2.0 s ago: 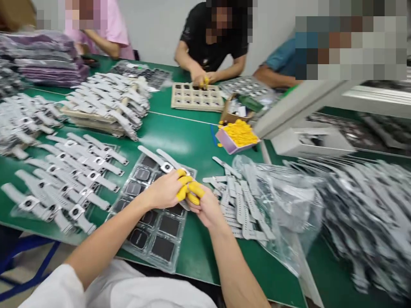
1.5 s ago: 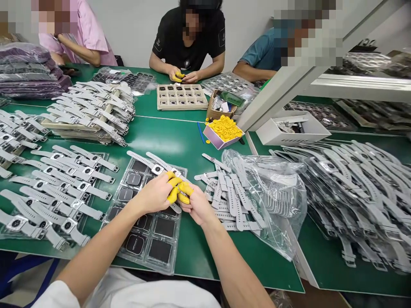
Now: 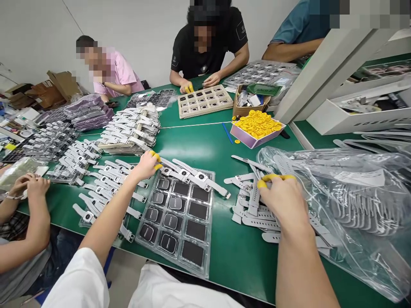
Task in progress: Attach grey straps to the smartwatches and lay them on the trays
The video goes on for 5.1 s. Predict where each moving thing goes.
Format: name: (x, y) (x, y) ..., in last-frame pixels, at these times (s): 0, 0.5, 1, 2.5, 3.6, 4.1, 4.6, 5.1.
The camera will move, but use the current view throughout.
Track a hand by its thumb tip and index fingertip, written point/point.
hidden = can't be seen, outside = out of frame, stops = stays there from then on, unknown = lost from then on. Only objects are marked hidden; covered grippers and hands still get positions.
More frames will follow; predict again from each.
silver smartwatch: hidden hidden (179, 161) (201, 182) (202, 182) (205, 182) (205, 185) (205, 187)
grey strap pair: hidden (264, 189) (225, 173) (211, 191) (205, 204) (208, 202) (200, 204) (200, 206)
left hand: (160, 166)/(159, 166) (161, 183)/(162, 185) (177, 163)/(183, 161) (203, 189)/(212, 182) (200, 189)/(214, 178) (202, 187)/(215, 176) (202, 188)/(213, 182) (203, 190)/(213, 185)
right hand: (262, 182)/(264, 180) (262, 183)/(261, 181) (235, 179)/(237, 174) (206, 183)/(210, 194) (202, 187)/(205, 196) (206, 185)/(210, 193) stops

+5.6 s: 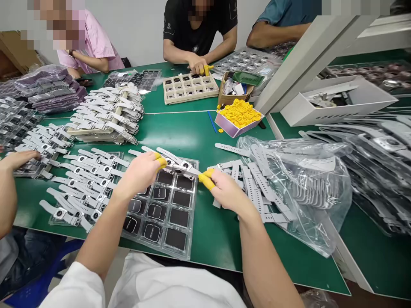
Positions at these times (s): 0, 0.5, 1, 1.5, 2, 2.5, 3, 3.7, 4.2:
silver smartwatch: (184, 166) (184, 181) stops
silver smartwatch: hidden hidden hidden (161, 187) (180, 168) (180, 168) (184, 170) (147, 153) (180, 175)
grey strap pair: (168, 157) (171, 174) (168, 169) (168, 169) hidden hidden hidden hidden hidden
grey strap pair: hidden hidden (237, 163) (266, 153) (207, 186) (204, 182) (206, 186) (160, 169) (172, 191)
left hand: (157, 166)/(165, 166) (165, 169)/(171, 169) (155, 198)/(162, 192) (156, 186)/(160, 187) (176, 172)/(184, 164) (175, 172)/(184, 163) (178, 177)/(184, 168) (153, 152)/(153, 154) (177, 181)/(192, 170)
right hand: (203, 180)/(207, 189) (205, 189)/(205, 190) (232, 167)/(232, 156) (240, 151)/(242, 148) (181, 177)/(184, 179) (186, 172)/(186, 177) (184, 173)/(189, 180) (180, 181)/(182, 193) (181, 181)/(182, 188)

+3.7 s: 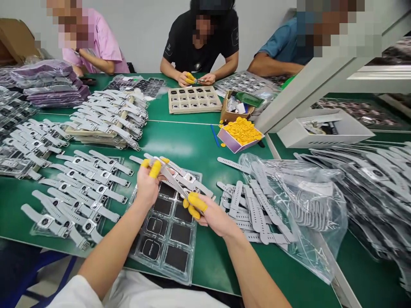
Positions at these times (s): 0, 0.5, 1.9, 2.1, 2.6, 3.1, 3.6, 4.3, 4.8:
silver smartwatch: (156, 163) (188, 189) (193, 190) (189, 195) (169, 189) stops
silver smartwatch: hidden hidden hidden hidden hidden (143, 199) (148, 182) (171, 165) (184, 177)
grey strap pair: (175, 183) (188, 210) (189, 213) (177, 187) (156, 183) (155, 181) (155, 181) hidden hidden
grey strap pair: hidden hidden hidden hidden hidden hidden (239, 189) (187, 200) (209, 208)
left hand: (162, 163)/(159, 163) (182, 194)/(200, 184) (188, 194)/(197, 181) (166, 184)/(176, 171) (154, 179)/(154, 181) (138, 204)/(143, 199) (151, 187)/(149, 187) (177, 167)/(170, 167) (187, 179)/(185, 176)
right hand: (187, 195)/(187, 207) (189, 195)/(188, 202) (192, 191)/(192, 196) (194, 194)/(190, 195) (185, 198)/(186, 199) (236, 188)/(245, 193) (237, 193)/(240, 198) (200, 194)/(198, 196) (210, 186)/(207, 195)

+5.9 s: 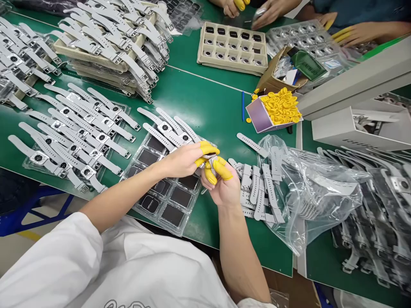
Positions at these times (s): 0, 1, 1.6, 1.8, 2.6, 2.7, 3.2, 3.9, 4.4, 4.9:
silver smartwatch: (211, 157) (210, 146) (179, 120) (166, 111) (212, 154) (213, 155) (211, 157) (155, 144) (155, 140) (155, 140)
grey strap pair: (210, 173) (214, 177) (195, 149) (185, 141) (200, 176) (203, 175) (197, 179) (170, 154) stops
grey strap pair: hidden hidden hidden hidden hidden hidden hidden hidden (245, 170) (261, 175)
left hand: (202, 159)/(219, 157) (214, 153)/(213, 149) (183, 111)/(179, 111) (180, 107)/(178, 103) (202, 157)/(223, 151) (206, 159)/(225, 152) (208, 162)/(223, 153) (146, 138)/(148, 143) (152, 145)/(149, 140) (153, 191)/(148, 194)
right hand: (212, 160)/(210, 170) (218, 155)/(208, 164) (204, 163)/(200, 174) (207, 167)/(210, 176) (215, 158)/(215, 168) (218, 157)/(215, 167) (217, 157)/(214, 167) (239, 162)/(243, 164) (239, 168)/(247, 170) (258, 161)/(277, 162)

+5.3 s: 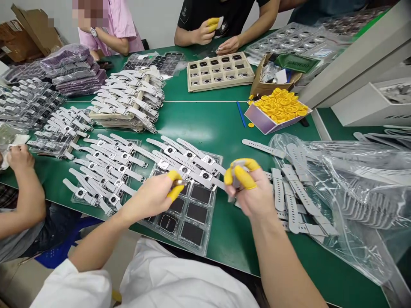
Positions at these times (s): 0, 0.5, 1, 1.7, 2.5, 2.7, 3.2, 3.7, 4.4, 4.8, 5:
silver smartwatch: (178, 183) (207, 172) (206, 170) (198, 168) (205, 173) (205, 172) (207, 175) (200, 169) (201, 190) stops
grey strap pair: (236, 178) (213, 186) (215, 182) (218, 188) (211, 194) (210, 194) (206, 192) (213, 176) (217, 198) (220, 205) (220, 205)
left hand: (182, 187)/(181, 186) (199, 176)/(215, 167) (202, 175)/(215, 166) (207, 173)/(203, 168) (197, 176)/(215, 167) (198, 174)/(215, 166) (202, 179)/(215, 169) (192, 172)/(204, 155) (187, 178)/(191, 178) (156, 189)/(159, 182) (147, 199)/(151, 193)
right hand: (234, 167)/(234, 168) (209, 177)/(208, 185) (210, 173)/(210, 181) (211, 171)/(206, 181) (204, 178)/(207, 185) (207, 175)/(208, 182) (206, 176)/(211, 182) (207, 178)/(207, 179) (226, 200)/(235, 201) (262, 180)/(263, 179) (264, 176)/(265, 176)

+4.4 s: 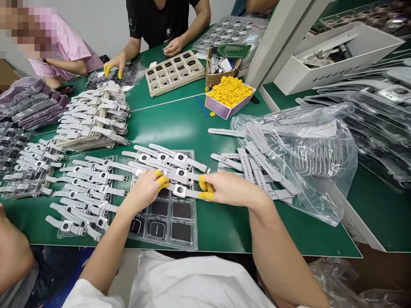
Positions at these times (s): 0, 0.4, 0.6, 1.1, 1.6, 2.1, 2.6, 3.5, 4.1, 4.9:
silver smartwatch: hidden (139, 206) (139, 206) (137, 204) (143, 156) (171, 169) (175, 170) (143, 160) (176, 172) (176, 174)
grey strap pair: hidden hidden (226, 156) (193, 160) (185, 180) (181, 184) (182, 180) (167, 174) (180, 193) (178, 196)
left hand: (165, 183)/(169, 181) (137, 203)/(140, 195) (132, 215)/(136, 207) (133, 205)/(137, 203) (149, 161)/(148, 158) (171, 174)/(180, 162) (171, 175)/(182, 163) (148, 158)/(148, 158) (172, 177)/(185, 165) (177, 179)/(185, 169)
right hand: (202, 193)/(209, 192) (231, 165)/(232, 164) (231, 161)/(232, 161) (190, 171)/(192, 165) (177, 185)/(180, 182) (174, 180)/(175, 186) (176, 175)/(179, 181) (172, 177)/(175, 190) (175, 176)/(179, 182) (176, 174)/(183, 181)

